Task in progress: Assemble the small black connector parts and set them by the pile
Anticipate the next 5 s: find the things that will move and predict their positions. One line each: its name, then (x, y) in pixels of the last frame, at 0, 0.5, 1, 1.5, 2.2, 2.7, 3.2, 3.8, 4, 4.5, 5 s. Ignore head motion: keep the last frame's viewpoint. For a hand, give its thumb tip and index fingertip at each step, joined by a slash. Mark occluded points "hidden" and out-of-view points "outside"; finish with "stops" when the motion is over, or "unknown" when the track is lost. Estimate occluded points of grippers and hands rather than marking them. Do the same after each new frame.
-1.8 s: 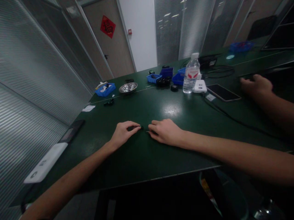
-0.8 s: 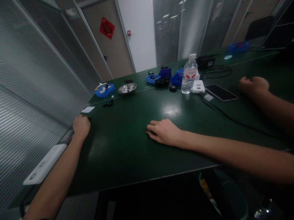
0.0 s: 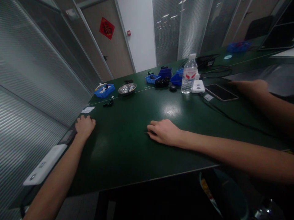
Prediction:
small black connector: hidden hidden hidden hidden hidden hidden hidden hidden hidden (93, 119) (99, 116)
left hand: (94, 119)/(90, 119) (94, 119)/(90, 119) (94, 120)/(89, 119) (91, 118)/(92, 117) (91, 118)/(91, 117) (92, 118)/(93, 116) (92, 119)/(93, 117) (92, 119)/(92, 118) (92, 119)/(92, 117) (89, 120)/(91, 116) (99, 118)/(99, 117)

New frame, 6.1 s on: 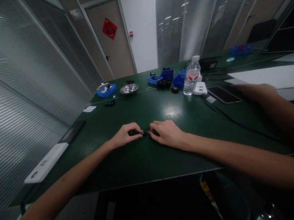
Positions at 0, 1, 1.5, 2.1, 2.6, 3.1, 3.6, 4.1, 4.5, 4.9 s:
small black connector: (145, 134) (145, 135) (145, 135) (144, 135) (144, 136) (144, 136) (145, 134) (124, 118) (97, 117) (94, 117)
left hand: (142, 136)/(142, 134) (142, 138)/(145, 135) (141, 136)/(146, 134) (140, 134)/(145, 132) (139, 132)/(144, 129) (139, 132)/(141, 128) (141, 137)/(145, 133) (122, 119)/(121, 117) (95, 118)/(94, 117) (92, 118)/(90, 118)

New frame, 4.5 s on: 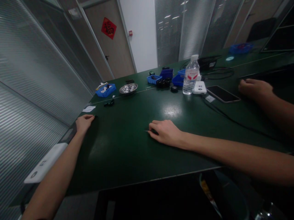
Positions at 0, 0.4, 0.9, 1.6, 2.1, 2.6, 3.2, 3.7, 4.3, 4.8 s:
small black connector: hidden hidden hidden hidden hidden hidden hidden (115, 115) (144, 139) (143, 132)

